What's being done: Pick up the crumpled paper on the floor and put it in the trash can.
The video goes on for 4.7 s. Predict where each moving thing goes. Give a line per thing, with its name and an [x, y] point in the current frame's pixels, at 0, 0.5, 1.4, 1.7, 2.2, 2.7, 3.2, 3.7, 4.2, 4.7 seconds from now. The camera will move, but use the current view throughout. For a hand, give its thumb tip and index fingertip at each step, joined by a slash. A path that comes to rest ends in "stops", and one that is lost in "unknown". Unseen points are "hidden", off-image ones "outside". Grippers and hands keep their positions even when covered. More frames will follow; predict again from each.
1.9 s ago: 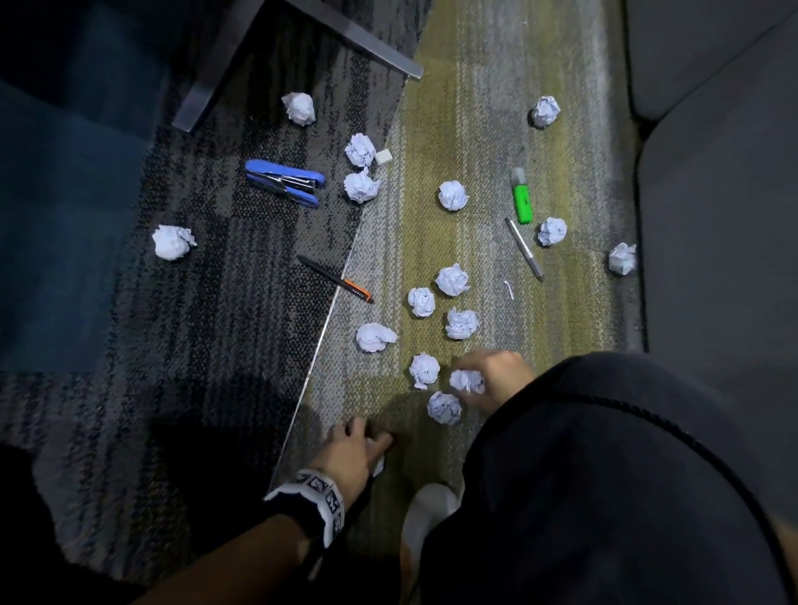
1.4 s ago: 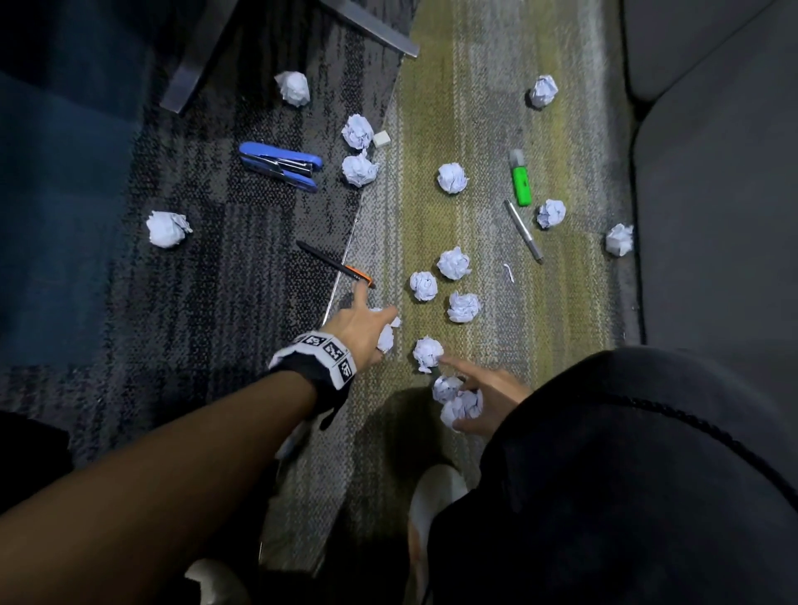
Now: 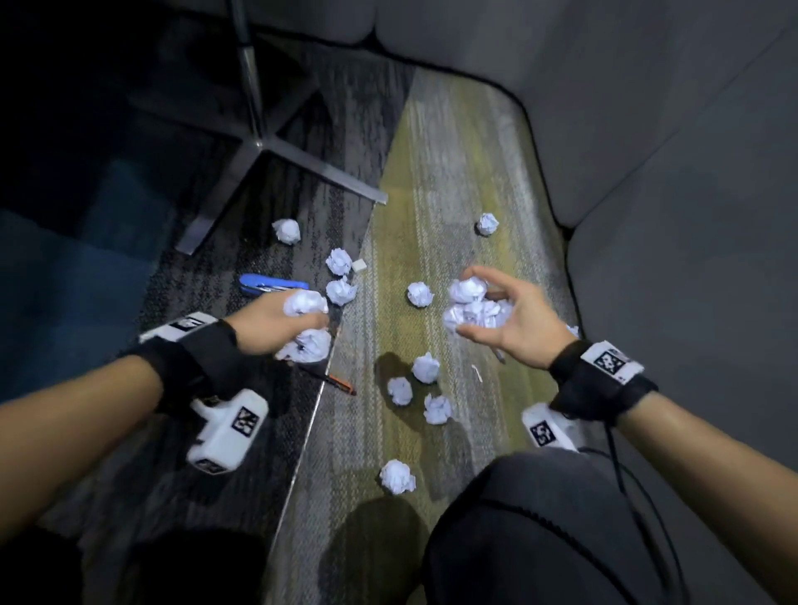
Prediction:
crumpled paper ball: [305, 346] outside outside hidden hidden hidden hidden hidden hidden hidden
crumpled paper ball: [480, 316] [226, 160] outside outside outside hidden hidden hidden hidden hidden
crumpled paper ball: [466, 293] [175, 150] outside outside outside hidden hidden hidden hidden hidden
crumpled paper ball: [305, 306] outside outside hidden hidden hidden hidden hidden hidden hidden
crumpled paper ball: [168, 351] [168, 351] [168, 351] [168, 351] [168, 351] [168, 351] [168, 351] [229, 338] hidden hidden
crumpled paper ball: [436, 409] [436, 409] [436, 409] [436, 409] [436, 409] [436, 409] [436, 409] [436, 409] [438, 408] [447, 362]
left hand: [327, 321]/[314, 326] outside outside outside outside outside [147, 356]/[153, 331] [226, 346]/[230, 331] [401, 392]/[402, 361] [402, 393]/[401, 367]
right hand: [455, 330]/[458, 277] [181, 192]/[158, 119] outside outside outside outside [437, 387]/[428, 359] [401, 487]/[385, 469] [435, 417]/[438, 391] [444, 371]/[439, 343]

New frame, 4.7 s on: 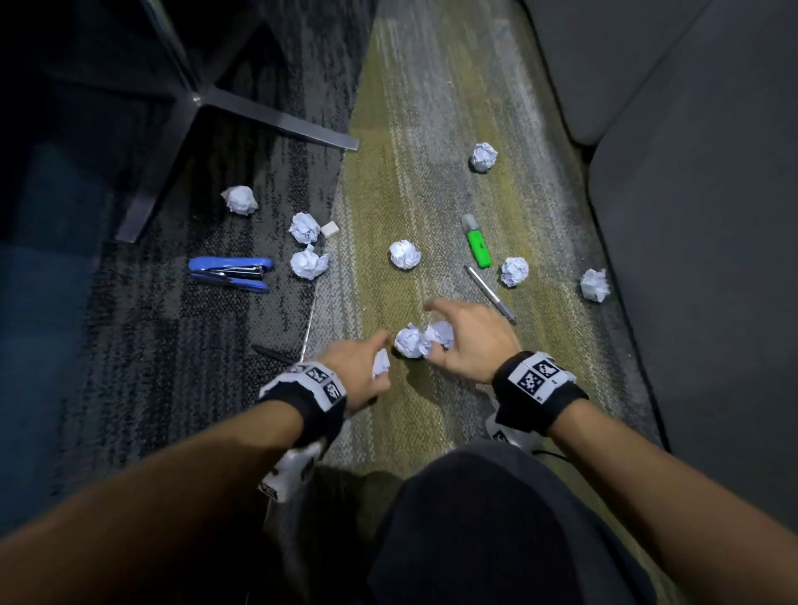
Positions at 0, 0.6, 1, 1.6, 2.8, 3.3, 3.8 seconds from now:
crumpled paper ball: [380, 363] [375, 356] [404, 382] hidden hidden [92, 201] outside
crumpled paper ball: [410, 341] [421, 327] hidden hidden hidden hidden hidden
crumpled paper ball: [514, 271] [514, 271] [515, 273] [521, 271] [555, 283] [400, 191] [140, 238]
crumpled paper ball: [595, 286] [595, 286] [595, 286] [595, 286] [575, 271] [409, 169] [126, 212]
crumpled paper ball: [309, 262] [309, 262] [309, 262] [318, 268] hidden [98, 150] outside
crumpled paper ball: [404, 254] [404, 254] [404, 254] [404, 254] [407, 259] [80, 115] outside
left hand: [386, 377]/[384, 345] [348, 324]/[333, 287] [415, 402]/[404, 357] [323, 300]/[324, 255] [418, 274]/[399, 246] [104, 169]/[103, 116] outside
right hand: [432, 347]/[425, 312] [415, 334]/[416, 315] [504, 276]/[503, 267] [517, 269]/[519, 262] [552, 279]/[554, 247] [379, 200]/[358, 154] [117, 273]/[45, 234]

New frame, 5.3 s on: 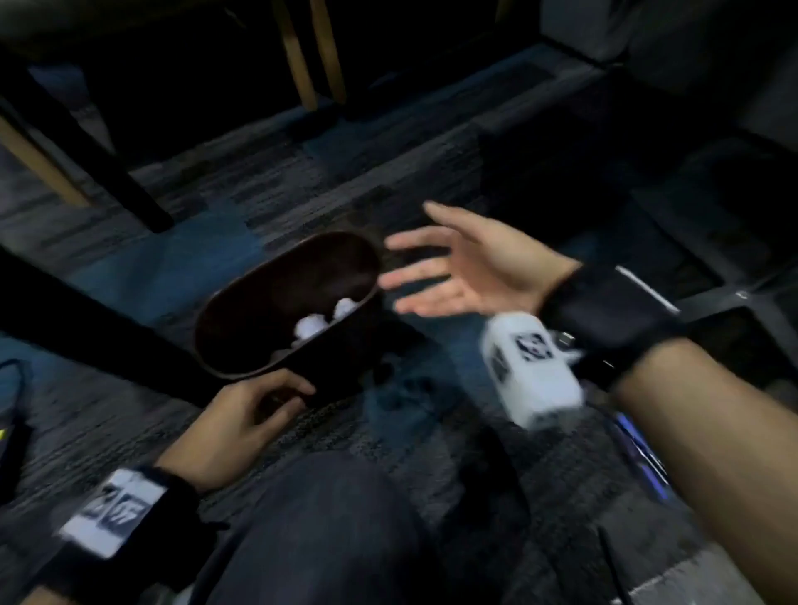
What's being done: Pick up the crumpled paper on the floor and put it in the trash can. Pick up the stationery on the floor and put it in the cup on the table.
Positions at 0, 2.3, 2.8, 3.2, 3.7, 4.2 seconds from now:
crumpled paper ball: hidden hidden [594, 329] [439, 262] hidden hidden
blue stapler: [643, 455] [643, 455] [643, 455] [643, 455] [643, 455] [659, 472]
left hand: [305, 404]/[316, 398] [450, 238]/[439, 205] [343, 265]/[336, 224] [445, 283]/[444, 255] [581, 276]/[563, 255] [636, 478]/[667, 452]
right hand: [432, 216]/[398, 252] [649, 49]/[651, 33] [593, 348]/[574, 315] [498, 318]/[494, 255] outside outside

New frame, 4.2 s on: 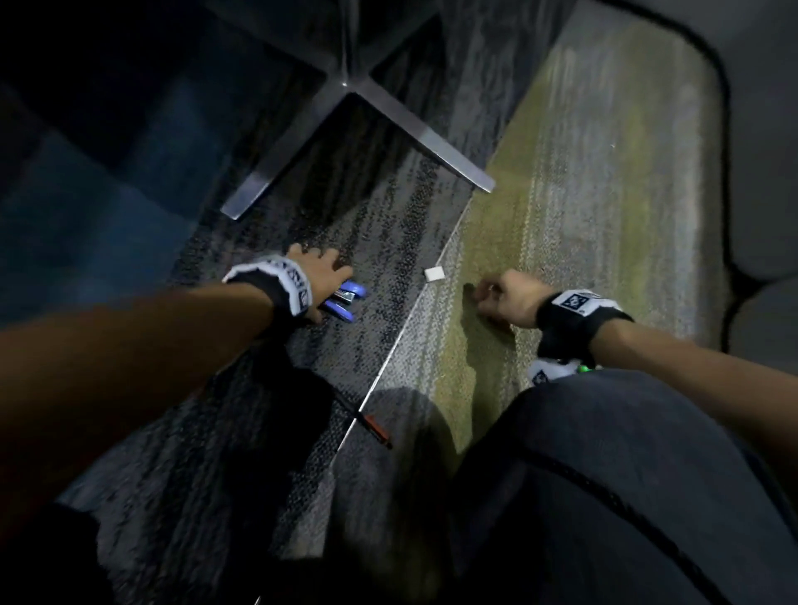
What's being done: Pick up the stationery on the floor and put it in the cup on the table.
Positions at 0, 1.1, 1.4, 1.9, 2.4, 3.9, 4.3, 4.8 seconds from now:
blue stapler: [339, 297] [368, 374] [384, 309] [401, 281] [260, 268] hidden hidden hidden
black and orange pen: [362, 418] [380, 373] [385, 300] [395, 274] [272, 279] hidden hidden hidden
silver pen: hidden [576, 389] [576, 389] [598, 370] [634, 413] hidden hidden hidden
green highlighter: hidden [585, 342] [629, 369] [641, 373] [713, 440] hidden hidden hidden
left hand: [321, 317]/[340, 275] [374, 384]/[377, 356] [402, 328]/[390, 317] [413, 295]/[413, 293] [302, 297]/[295, 285] unknown
right hand: [481, 310]/[480, 300] [575, 339]/[589, 350] [603, 372]/[617, 363] [601, 358]/[599, 367] [641, 388]/[646, 411] unknown

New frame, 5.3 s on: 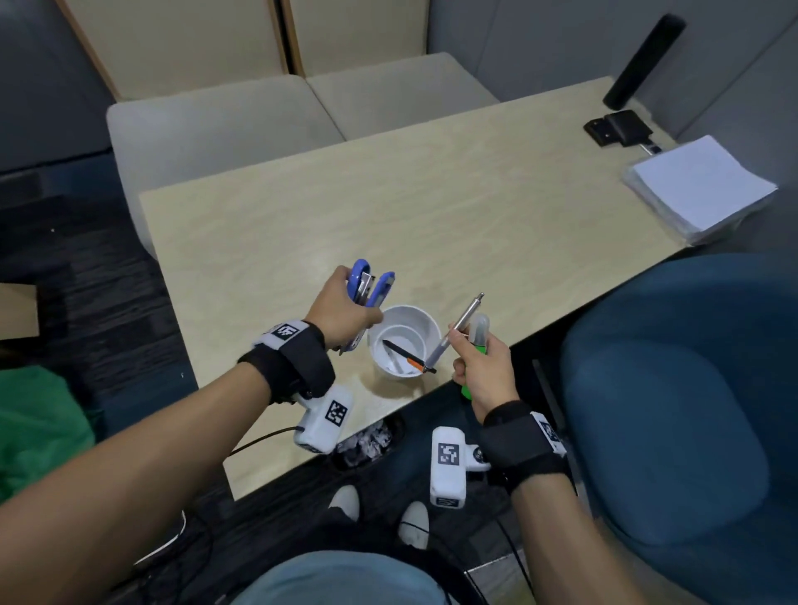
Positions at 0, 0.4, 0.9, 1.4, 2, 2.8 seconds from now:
blue stapler: [365, 294] [341, 307] [359, 316] [365, 320] [363, 325] [405, 322]
silver pen: [454, 331] [420, 333] [406, 352] [406, 352] hidden hidden
green highlighter: [476, 349] [460, 334] [435, 322] [430, 329] [405, 359] [405, 359]
left hand: [381, 312]/[363, 285] [360, 322]/[341, 297] [380, 329]/[360, 306] [385, 330]/[365, 309] [384, 336]/[362, 314] [406, 338]/[398, 309]
right hand: [452, 331]/[451, 335] [440, 329]/[439, 337] [423, 324]/[428, 327] [430, 329]/[430, 319] [417, 354]/[399, 319] [501, 370]/[496, 350]

